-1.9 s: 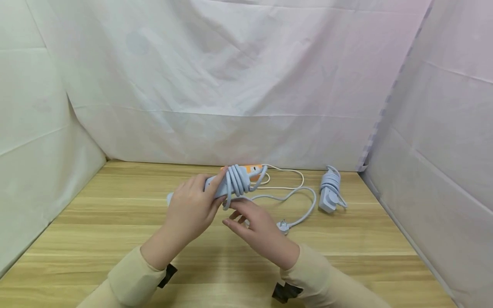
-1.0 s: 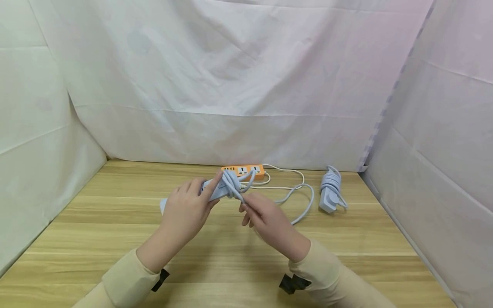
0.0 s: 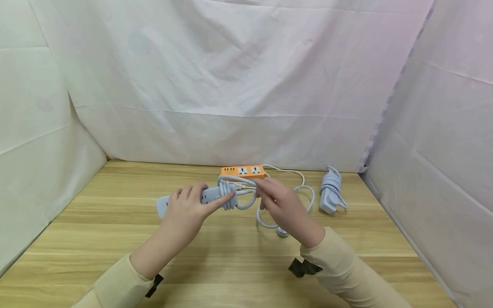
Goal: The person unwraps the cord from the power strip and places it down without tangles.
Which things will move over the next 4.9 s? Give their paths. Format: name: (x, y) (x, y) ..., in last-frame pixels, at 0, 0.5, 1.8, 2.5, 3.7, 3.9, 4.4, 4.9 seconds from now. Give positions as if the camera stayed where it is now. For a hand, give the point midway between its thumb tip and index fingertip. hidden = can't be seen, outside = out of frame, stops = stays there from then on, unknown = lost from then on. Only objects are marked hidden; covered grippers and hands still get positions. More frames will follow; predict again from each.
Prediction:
light blue power strip with cord: (200, 200) (200, 200) (204, 184) (196, 190) (193, 200) (194, 199) (195, 191) (193, 187)
left hand: (216, 201) (220, 201) (218, 181) (212, 185) (214, 200) (215, 200) (213, 191) (209, 184)
right hand: (254, 188) (257, 185) (232, 201) (240, 206) (251, 186) (254, 183) (252, 183) (244, 186)

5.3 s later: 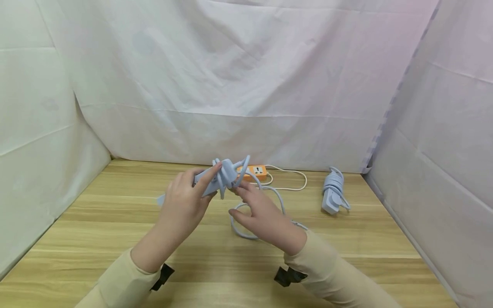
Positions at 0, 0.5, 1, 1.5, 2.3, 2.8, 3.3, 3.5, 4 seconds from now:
light blue power strip with cord: (202, 182) (201, 183) (195, 187) (194, 191) (192, 196) (195, 192) (194, 190) (196, 189) (207, 193)
left hand: (216, 181) (215, 182) (209, 182) (210, 186) (212, 193) (210, 190) (209, 186) (210, 185) (219, 189)
right hand: (228, 199) (224, 209) (230, 209) (239, 196) (249, 183) (245, 186) (237, 196) (229, 202) (228, 197)

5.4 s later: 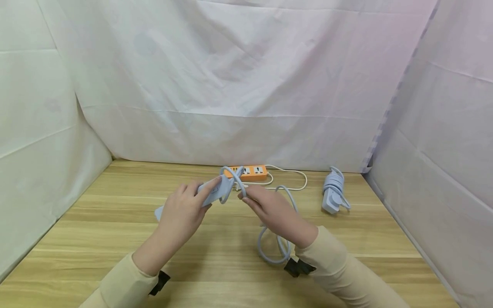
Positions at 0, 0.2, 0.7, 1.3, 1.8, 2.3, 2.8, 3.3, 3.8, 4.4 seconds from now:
light blue power strip with cord: (198, 197) (196, 199) (195, 201) (185, 202) (177, 206) (169, 211) (160, 220) (154, 228) (152, 230) (149, 227)
left hand: (214, 195) (215, 198) (214, 198) (203, 197) (195, 201) (188, 208) (180, 218) (172, 225) (170, 226) (166, 224)
right hand: (242, 201) (246, 197) (255, 194) (260, 201) (276, 208) (288, 214) (291, 215) (290, 220) (291, 217) (299, 212)

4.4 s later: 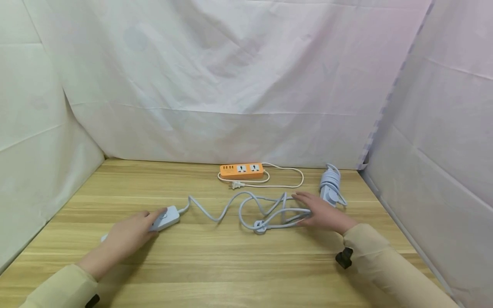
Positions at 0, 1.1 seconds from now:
left hand: (160, 225) (134, 234)
right hand: (296, 211) (287, 217)

